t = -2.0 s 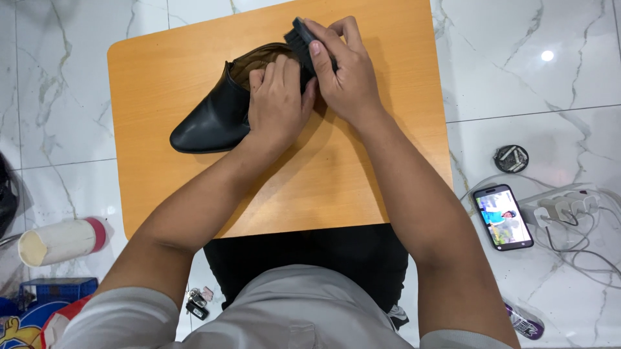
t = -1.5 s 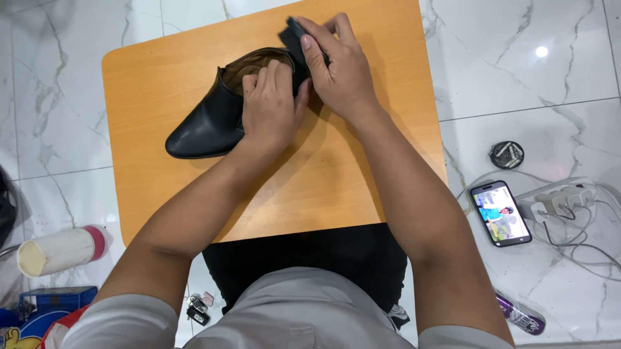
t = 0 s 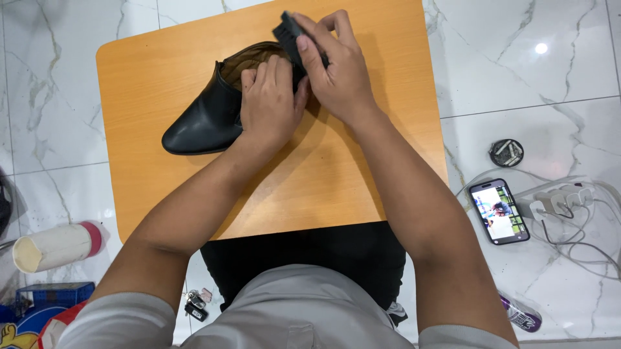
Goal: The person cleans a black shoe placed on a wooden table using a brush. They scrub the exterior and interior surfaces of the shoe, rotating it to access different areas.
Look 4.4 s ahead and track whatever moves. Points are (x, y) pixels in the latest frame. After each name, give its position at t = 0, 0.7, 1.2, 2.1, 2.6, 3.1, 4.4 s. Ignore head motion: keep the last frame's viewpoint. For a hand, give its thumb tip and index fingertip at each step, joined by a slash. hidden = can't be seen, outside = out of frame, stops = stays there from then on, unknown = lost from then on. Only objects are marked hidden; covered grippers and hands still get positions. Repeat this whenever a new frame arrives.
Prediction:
black shoe brush: (293, 37) (305, 43) (295, 44) (296, 45) (293, 38) (303, 40) (302, 37)
right hand: (302, 40)/(294, 17) (305, 47)/(302, 22) (293, 51)/(288, 22) (297, 52)/(291, 24) (297, 44)/(289, 19) (304, 42)/(301, 22) (305, 41)/(298, 18)

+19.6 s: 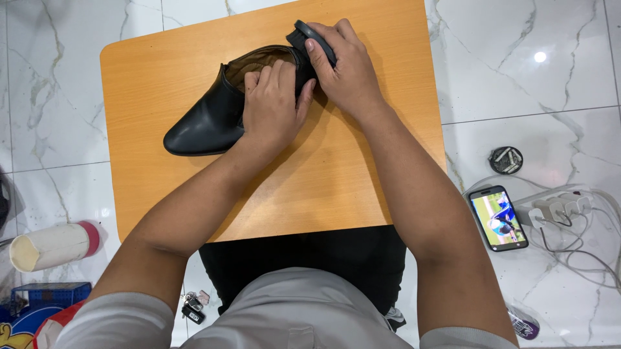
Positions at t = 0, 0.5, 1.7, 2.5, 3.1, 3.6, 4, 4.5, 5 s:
black shoe brush: (310, 42) (311, 41) (312, 40) (315, 42) (307, 43) (298, 46) (309, 44) (304, 50) (299, 47)
right hand: (310, 41)/(308, 25) (310, 41)/(309, 26) (311, 39)/(311, 24) (313, 42)/(315, 27) (308, 43)/(308, 29) (304, 50)/(293, 27) (310, 45)/(305, 29) (309, 54)/(300, 34) (304, 51)/(296, 28)

